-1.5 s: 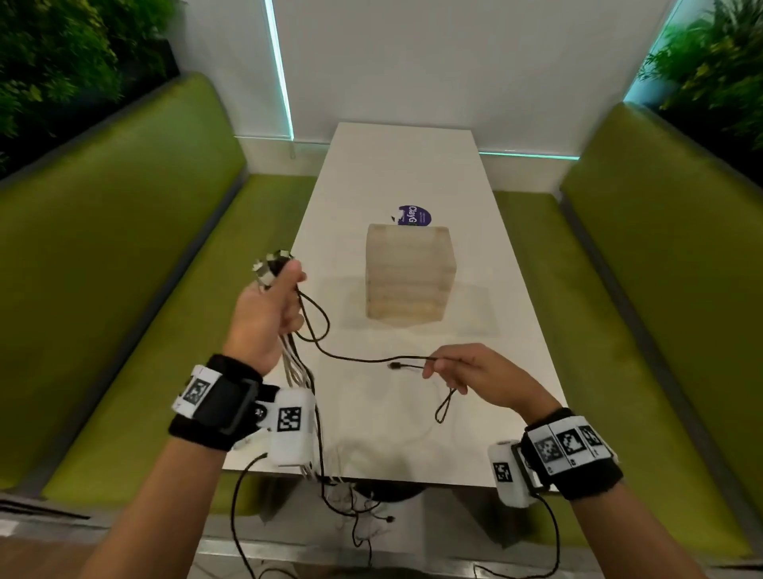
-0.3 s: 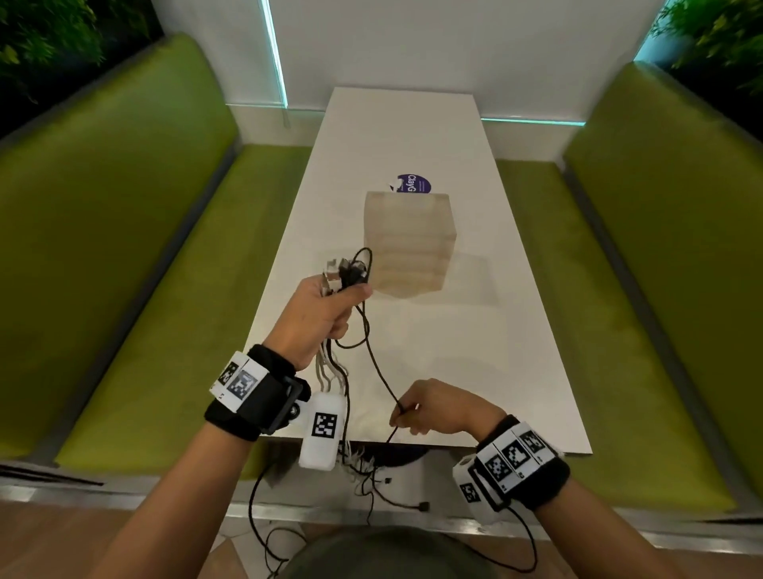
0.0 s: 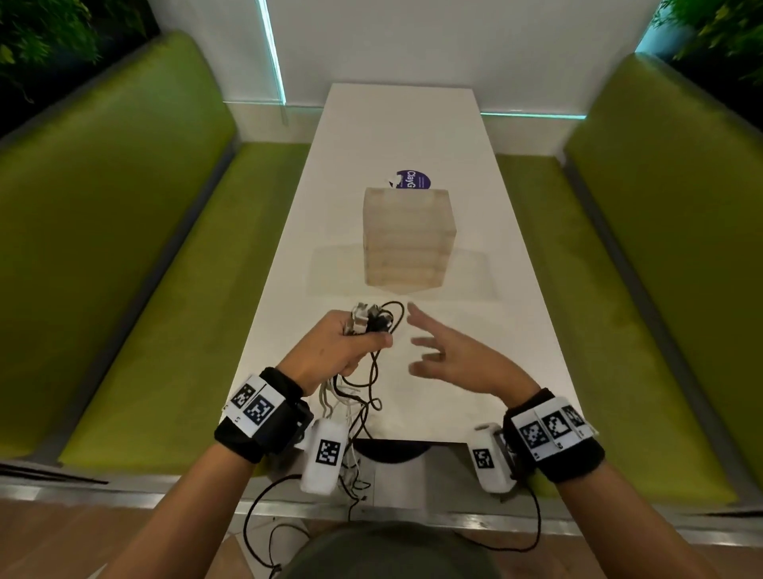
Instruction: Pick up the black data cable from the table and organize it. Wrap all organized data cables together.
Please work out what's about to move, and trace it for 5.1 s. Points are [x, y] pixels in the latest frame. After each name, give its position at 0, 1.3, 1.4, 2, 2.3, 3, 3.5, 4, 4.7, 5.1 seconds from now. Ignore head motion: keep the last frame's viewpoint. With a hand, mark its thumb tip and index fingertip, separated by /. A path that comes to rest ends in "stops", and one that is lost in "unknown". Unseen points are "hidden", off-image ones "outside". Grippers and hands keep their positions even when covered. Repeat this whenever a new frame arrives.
bundle of black and white data cables: [361, 352] [317, 349] [313, 337] [390, 252] [397, 192] [400, 147] [397, 158] [356, 189] [380, 173] [376, 171]
left hand: [389, 339]/[369, 352] [354, 316]/[337, 314] [348, 293]/[318, 301] [332, 144]/[376, 149] [359, 59]/[457, 98] outside/[467, 37] [407, 99]/[417, 139] [388, 93]/[395, 145] [348, 92]/[380, 106] [355, 108]/[379, 120]
right hand: [407, 367]/[408, 304] [412, 407]/[410, 399] [416, 456]/[393, 439] [391, 211]/[396, 193] [398, 144]/[403, 129] [403, 93]/[401, 76] [415, 65]/[424, 55] [415, 111]/[414, 125] [403, 124]/[398, 132] [369, 176]/[368, 185]

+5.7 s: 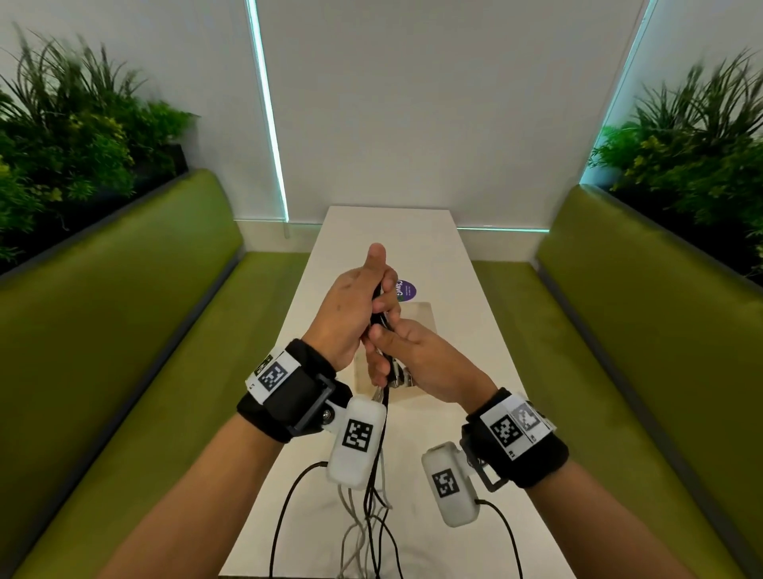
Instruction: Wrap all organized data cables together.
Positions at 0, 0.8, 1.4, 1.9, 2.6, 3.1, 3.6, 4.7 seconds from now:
bundle of black and white data cables: [383, 340] [433, 274] [395, 326] [396, 352] [402, 295] [389, 275] [371, 324] [430, 283]
left hand: [377, 241]/[389, 291] [406, 309]/[410, 350] [379, 318]/[409, 357] [425, 362]/[422, 381] [399, 330]/[399, 355] [357, 284]/[378, 285] [370, 282]/[365, 266] [398, 350]/[409, 374]
right hand: [367, 327]/[366, 352] [453, 200]/[433, 223] [415, 344]/[428, 335] [421, 361]/[417, 365] [411, 305]/[425, 301] [392, 285]/[413, 298] [354, 346]/[352, 353] [405, 271]/[405, 284]

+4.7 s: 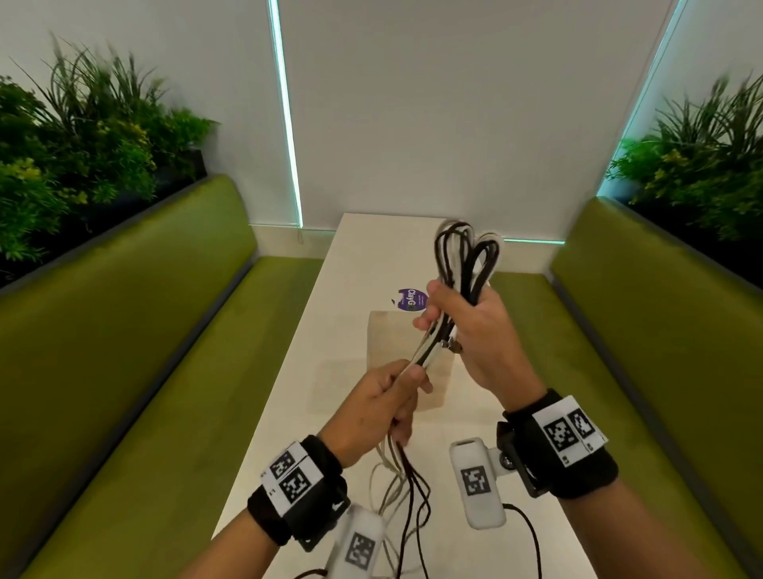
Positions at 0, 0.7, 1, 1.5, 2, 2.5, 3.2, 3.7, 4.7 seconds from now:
bundle of black and white data cables: [453, 298] [421, 348] [423, 392] [416, 400] [426, 288] [398, 324] [387, 346] [388, 351] [418, 346]
left hand: [419, 366]/[429, 390] [413, 366]/[415, 386] [370, 315]/[448, 396] [456, 408]/[446, 417] [415, 342]/[411, 376] [364, 293]/[379, 273] [408, 326]/[396, 306] [410, 326]/[390, 304] [388, 367]/[397, 330]
right hand: [428, 285]/[428, 298] [423, 397]/[429, 381] [441, 387]/[436, 379] [427, 422]/[436, 397] [435, 307]/[454, 298] [373, 372]/[380, 348] [365, 380]/[363, 382] [365, 369]/[369, 376] [419, 409]/[420, 380]

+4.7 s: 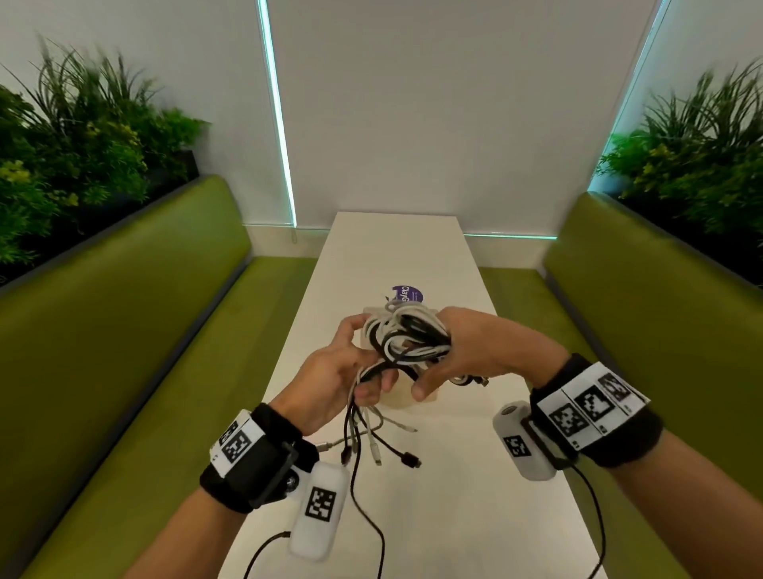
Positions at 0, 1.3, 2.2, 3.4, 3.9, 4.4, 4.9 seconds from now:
bundle of black and white data cables: [407, 338] [420, 284] [380, 337] [430, 297] [396, 325] [404, 321] [432, 313]
left hand: [378, 359]/[386, 323] [388, 345]/[387, 368] [408, 328]/[369, 290] [370, 320]/[378, 337] [363, 308]/[374, 290] [419, 352]/[373, 292] [359, 370]/[365, 371]
right hand: [408, 399]/[409, 371] [429, 309]/[437, 298] [368, 373]/[362, 351] [406, 323]/[407, 309] [367, 357]/[374, 324] [384, 346]/[384, 336] [408, 337]/[410, 326]

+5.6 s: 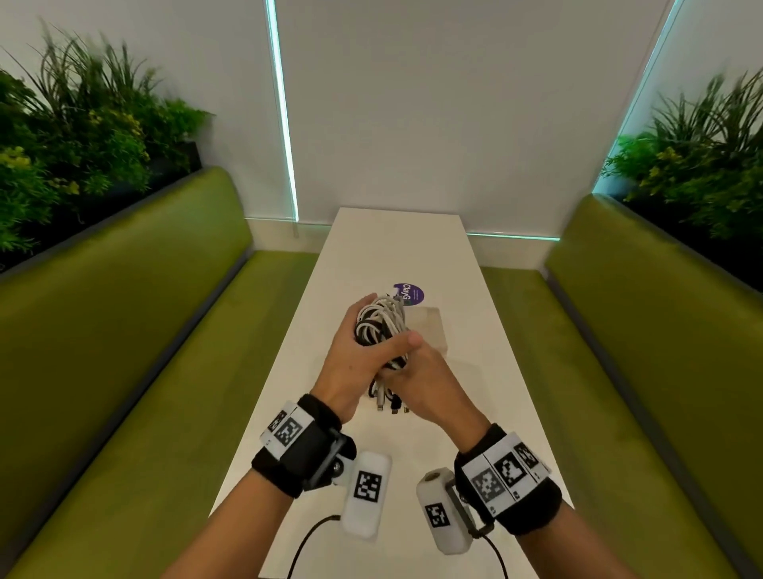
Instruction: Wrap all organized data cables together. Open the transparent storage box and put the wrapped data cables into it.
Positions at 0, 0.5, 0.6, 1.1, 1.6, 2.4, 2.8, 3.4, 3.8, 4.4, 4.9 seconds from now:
bundle of black and white data cables: [383, 337] [364, 324] [354, 324] [322, 369] [333, 408] [339, 418] [341, 419] [340, 421] [365, 429] [400, 481] [387, 479]
transparent storage box with drawers: [426, 334] [426, 334] [426, 334] [402, 337] [395, 393] [399, 404] [399, 413] [400, 415] [403, 411] [403, 411] [399, 405]
left hand: [417, 336]/[384, 298] [394, 323]/[369, 302] [380, 325]/[358, 305] [338, 362]/[323, 344] [353, 399]/[344, 386] [365, 408]/[350, 398] [362, 407]/[348, 400] [362, 406]/[348, 400] [381, 403]/[371, 386] [368, 415]/[379, 371] [372, 434]/[399, 402]
right hand: [371, 368]/[373, 336] [356, 371]/[353, 327] [345, 370]/[355, 324] [356, 359]/[376, 342] [425, 425]/[408, 387] [407, 499]/[394, 463] [398, 546]/[392, 527] [392, 556]/[381, 532] [346, 451]/[356, 399] [399, 512]/[406, 496] [409, 508]/[414, 509]

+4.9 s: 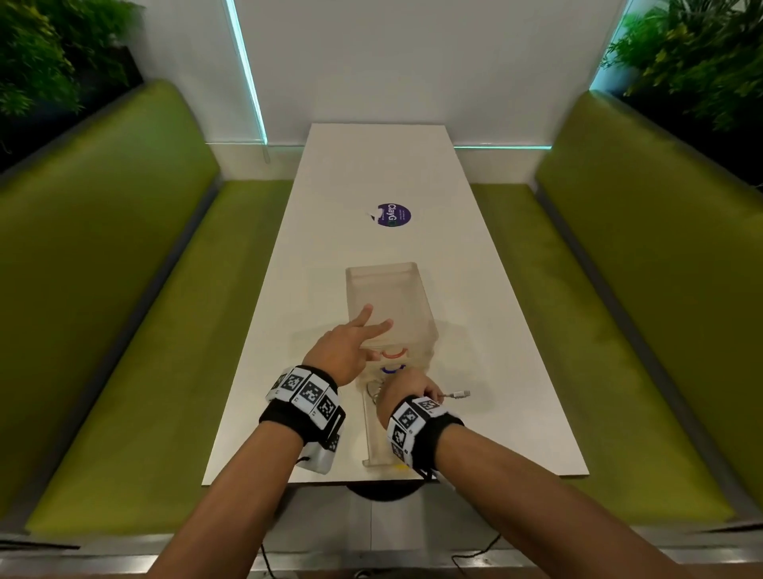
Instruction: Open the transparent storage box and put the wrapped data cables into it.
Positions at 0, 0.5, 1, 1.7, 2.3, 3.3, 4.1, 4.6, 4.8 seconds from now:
bundle of black and white data cables: [384, 390] [383, 396] [385, 401] [385, 399] [393, 392] [392, 384] [377, 381] stops
right hand: [407, 413]/[411, 414] [366, 397]/[419, 376] [376, 405]/[410, 373] [357, 468]/[377, 400] [379, 444]/[371, 420] [386, 420]/[369, 415] [388, 410]/[372, 389] [397, 418]/[385, 399] [395, 418]/[378, 394]

